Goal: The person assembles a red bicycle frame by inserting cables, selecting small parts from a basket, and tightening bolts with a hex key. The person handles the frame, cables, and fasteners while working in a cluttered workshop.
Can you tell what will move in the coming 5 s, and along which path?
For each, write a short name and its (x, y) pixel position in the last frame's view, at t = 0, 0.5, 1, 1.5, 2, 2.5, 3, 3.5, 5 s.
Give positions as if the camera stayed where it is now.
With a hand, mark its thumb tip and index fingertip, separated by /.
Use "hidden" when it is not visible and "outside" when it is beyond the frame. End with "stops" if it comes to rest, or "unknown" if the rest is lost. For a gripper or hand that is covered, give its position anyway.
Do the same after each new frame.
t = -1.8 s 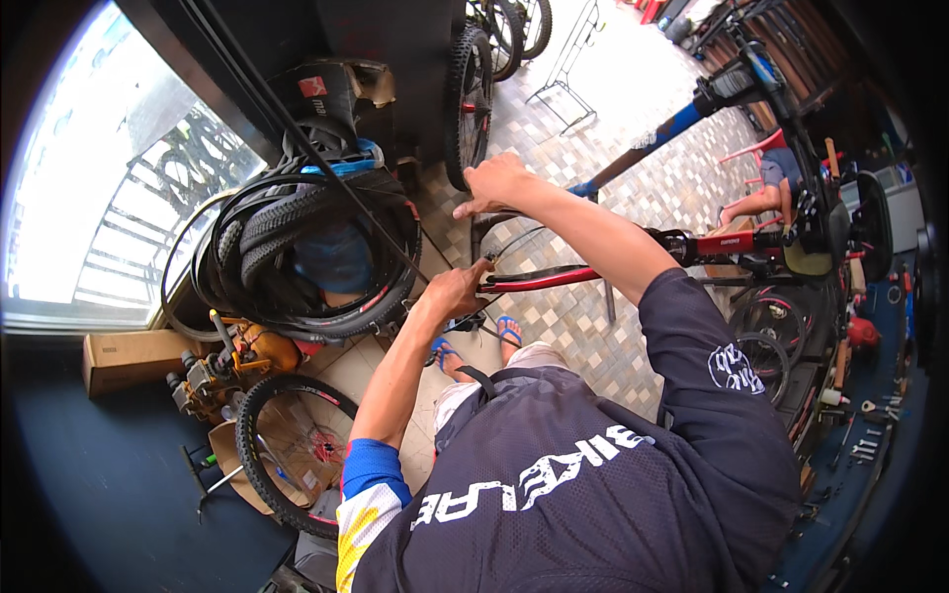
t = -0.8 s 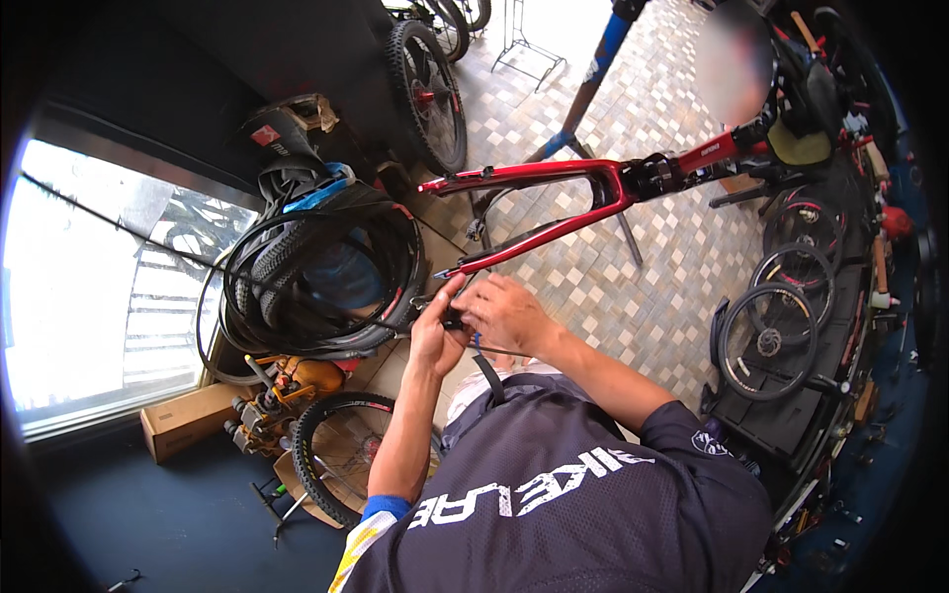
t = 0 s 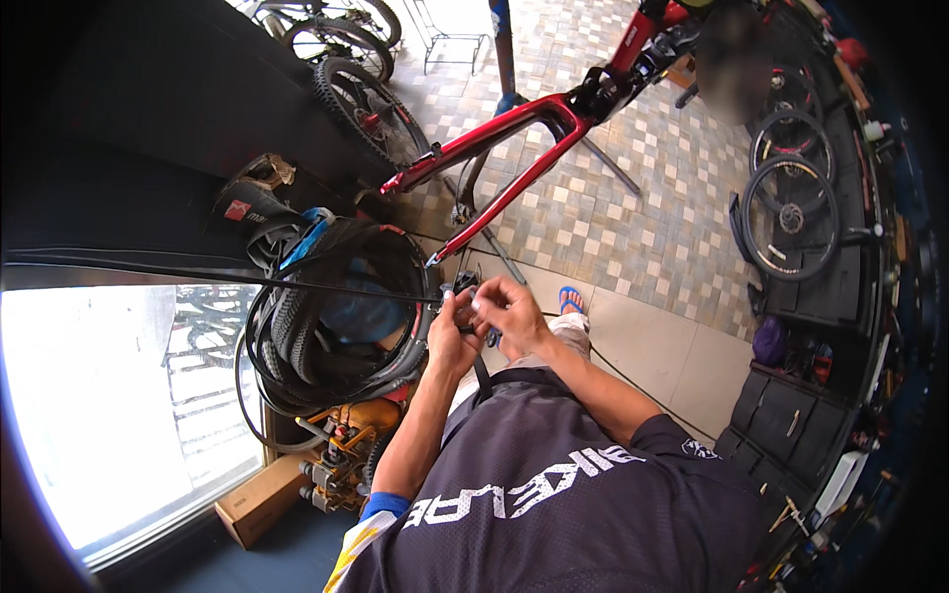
small black pivot bolt: (476, 307) (462, 256) (461, 253) (459, 251) hidden hidden hidden hidden hidden
small black pivot bolt: hidden hidden hidden hidden (392, 256) (392, 270) (414, 156) (397, 170) (411, 195)
left hand: (446, 292)/(474, 290) (435, 240)/(428, 234) (458, 213)/(447, 246) (454, 231)/(445, 246) (342, 222)/(398, 202) (309, 246)/(383, 214) (362, 219)/(356, 204) (403, 210)/(387, 202) (418, 215)/(425, 217)
right hand: (477, 304)/(479, 297) (465, 262)/(465, 250) (464, 257)/(467, 249) (462, 256)/(467, 246) (437, 263)/(432, 244) (405, 276)/(389, 259) (416, 166)/(412, 154) (401, 170)/(397, 171) (424, 176)/(417, 190)

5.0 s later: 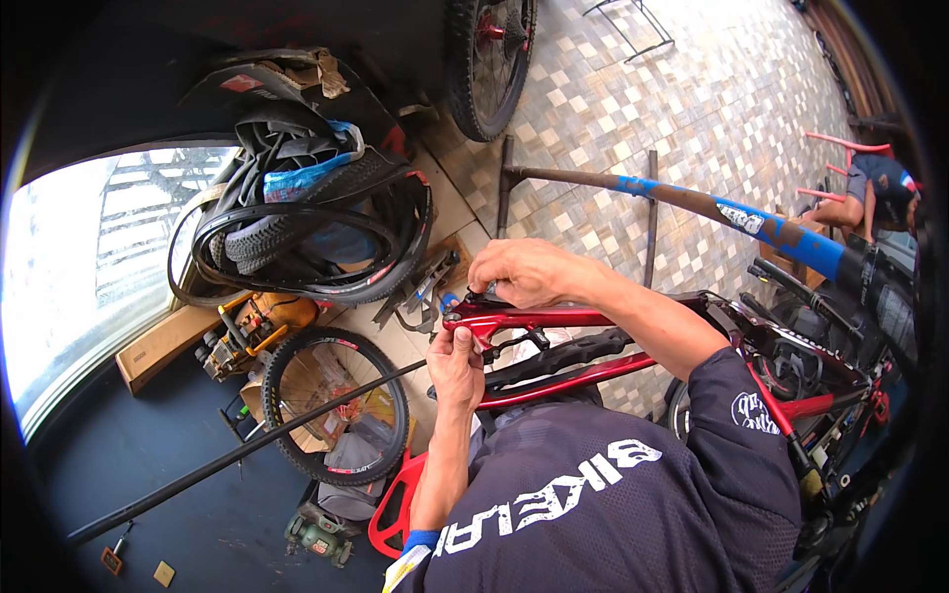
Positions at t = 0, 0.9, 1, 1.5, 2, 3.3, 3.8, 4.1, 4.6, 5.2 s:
left hand: (463, 326)/(467, 320) (405, 291)/(427, 253) (408, 281)/(439, 246) (327, 316)/(377, 280) (503, 452)/(577, 442) (597, 592)/(601, 581) outside outside (662, 572)/(668, 570) (682, 559)/(686, 558)
right hand: (503, 287)/(483, 292) (386, 290)/(369, 283) (394, 267)/(381, 262) (675, 176)/(528, 78) (480, 476)/(528, 444) outside (583, 586)/(587, 576) (589, 588)/(610, 574) outside (586, 592)/(593, 588)

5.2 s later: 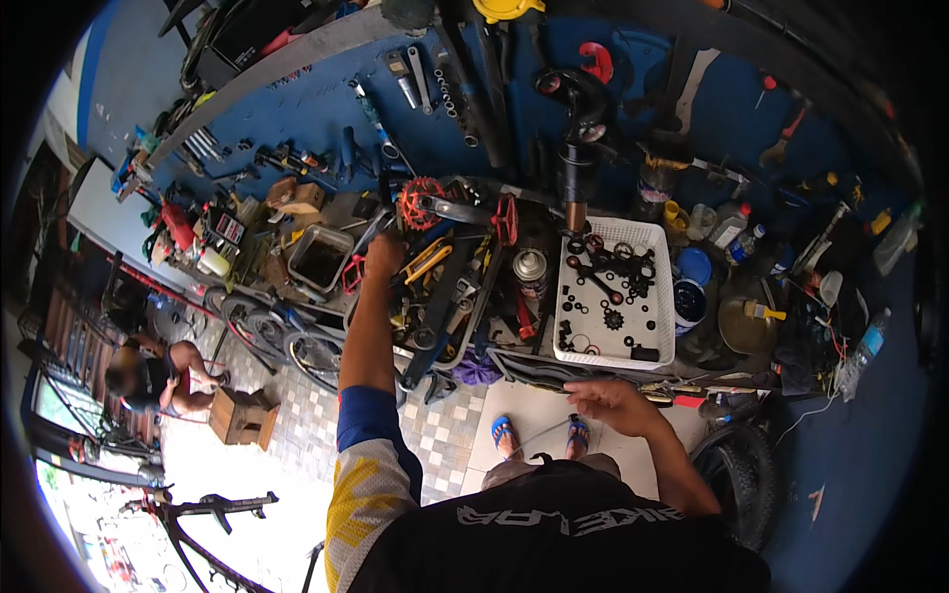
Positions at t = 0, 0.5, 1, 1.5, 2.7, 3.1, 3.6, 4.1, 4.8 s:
blue T-handle hex key: hidden (362, 227) (343, 441) (415, 579) outside outside outside stops
left hand: (403, 242)/(399, 231) (364, 240)/(361, 236) (307, 441)/(325, 430) outside/(414, 587) outside outside outside outside outside
right hand: (578, 408)/(567, 388) (511, 424)/(510, 404) (485, 434)/(474, 422) (405, 576)/(402, 569) outside outside stops

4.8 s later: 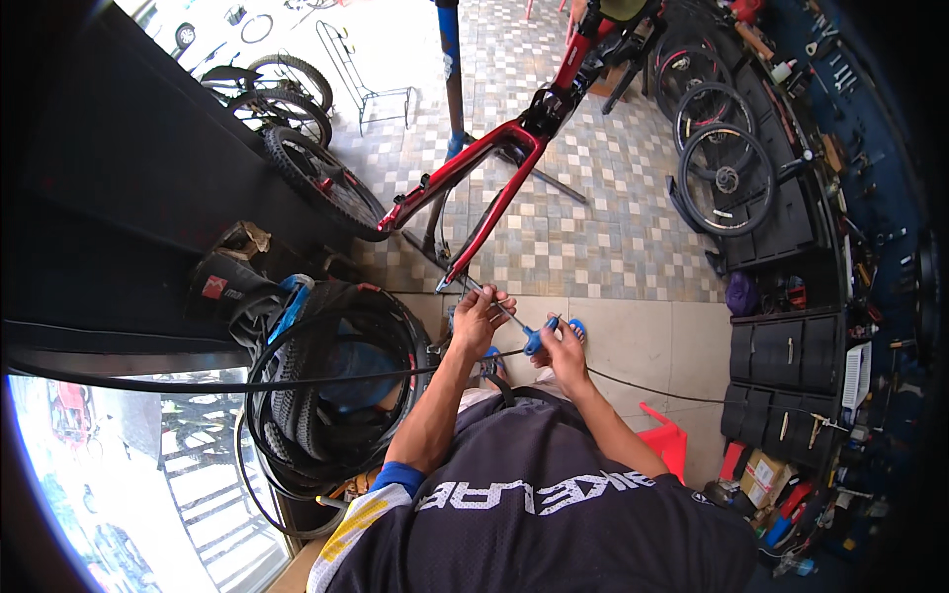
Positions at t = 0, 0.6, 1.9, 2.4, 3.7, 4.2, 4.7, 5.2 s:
blue T-handle hex key: (529, 334) (529, 327) (534, 323) (531, 323) (532, 323) (537, 322) (540, 324) (557, 188)
left hand: (488, 287)/(495, 290) (489, 280)/(496, 283) (495, 282)/(501, 284) (494, 281)/(498, 284) (495, 280)/(496, 285) (496, 280)/(496, 286) (503, 284)/(504, 291) (496, 268)/(509, 249)
right hand: (551, 327)/(545, 314) (546, 333)/(545, 320) (548, 326)/(536, 319) (543, 328)/(550, 302) (533, 339)/(543, 321) (540, 321)/(545, 328) (549, 322)/(544, 326) (564, 169)/(556, 164)

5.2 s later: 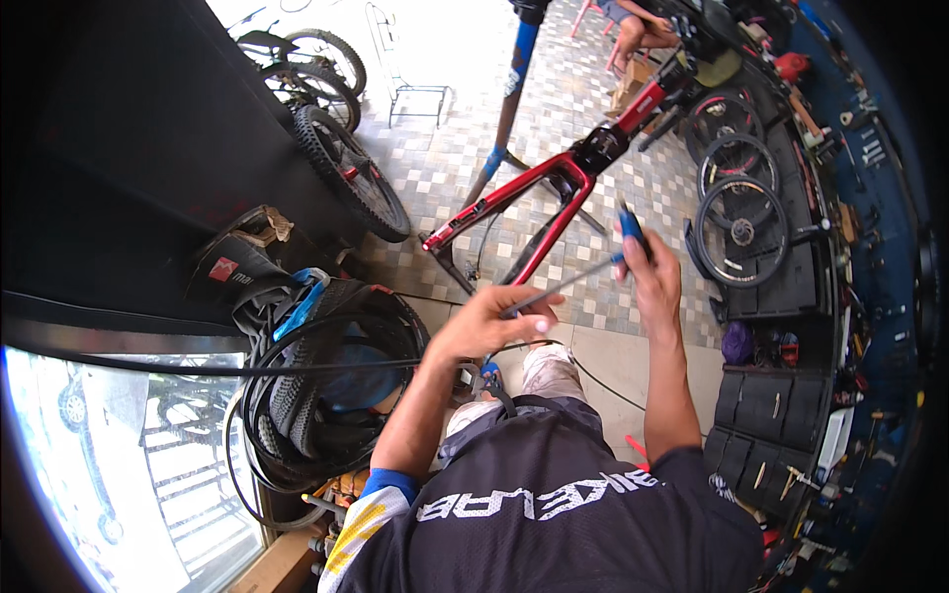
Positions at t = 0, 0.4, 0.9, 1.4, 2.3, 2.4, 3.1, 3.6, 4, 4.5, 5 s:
blue T-handle hex key: (617, 255) (407, 122) (379, 193) (376, 203) (383, 194) (381, 193) (378, 199) (378, 199) (375, 198) (379, 194) (397, 189)
left hand: (548, 327)/(558, 305) (395, 200)/(396, 188) (413, 223)/(419, 228) (416, 226)/(415, 233) (418, 225)/(424, 232) (418, 222)/(424, 230) (416, 225)/(422, 232) (417, 223)/(424, 230) (416, 225)/(421, 231) (414, 230)/(420, 234) (420, 223)/(428, 228)
right hand: (627, 238)/(616, 227) (400, 111)/(402, 111) (380, 196)/(376, 206) (379, 210)/(382, 218) (375, 179)/(357, 189) (384, 180)/(362, 189) (359, 193)/(359, 202) (373, 189)/(363, 203) (371, 177)/(359, 195) (391, 176)/(369, 188) (395, 181)/(386, 193)

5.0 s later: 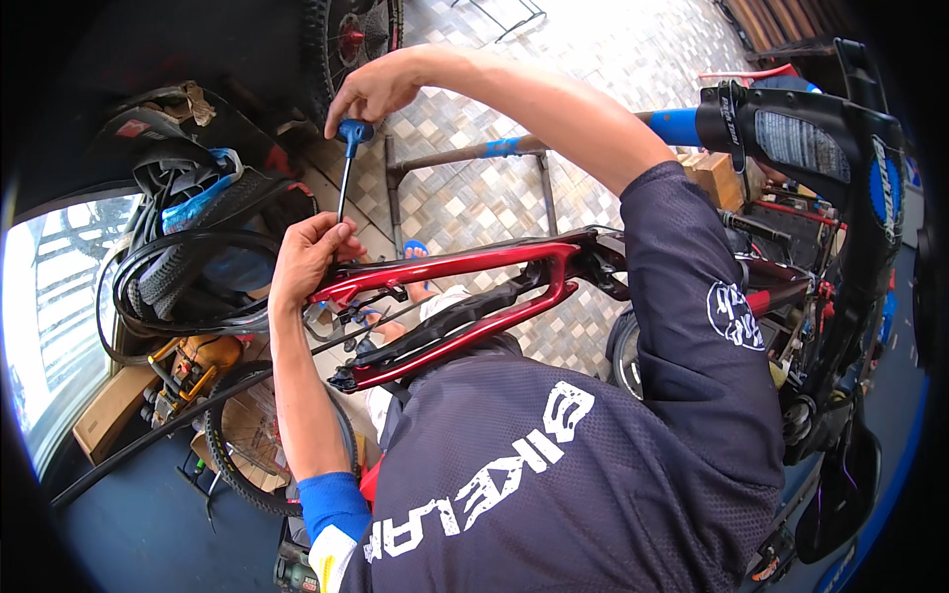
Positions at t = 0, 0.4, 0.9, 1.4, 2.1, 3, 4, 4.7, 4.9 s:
blue T-handle hex key: (350, 151) (321, 152) (324, 157) (311, 154) (327, 156) (325, 163) (313, 153) (328, 130) (345, 48)
left hand: (346, 223)/(354, 228) (333, 209)/(343, 210) (338, 213)/(346, 218) (335, 221)/(343, 223) (342, 227)/(347, 228) (342, 231)/(348, 231) (304, 220)/(302, 210) (476, 334)/(477, 310) (463, 321)/(465, 307)
right hand: (356, 139)/(340, 141) (311, 137)/(308, 132) (297, 142)/(295, 130) (297, 136)/(287, 138) (327, 142)/(321, 137) (314, 153)/(320, 151) (292, 159)/(325, 142) (318, 131)/(327, 115) (331, 55)/(353, 45)

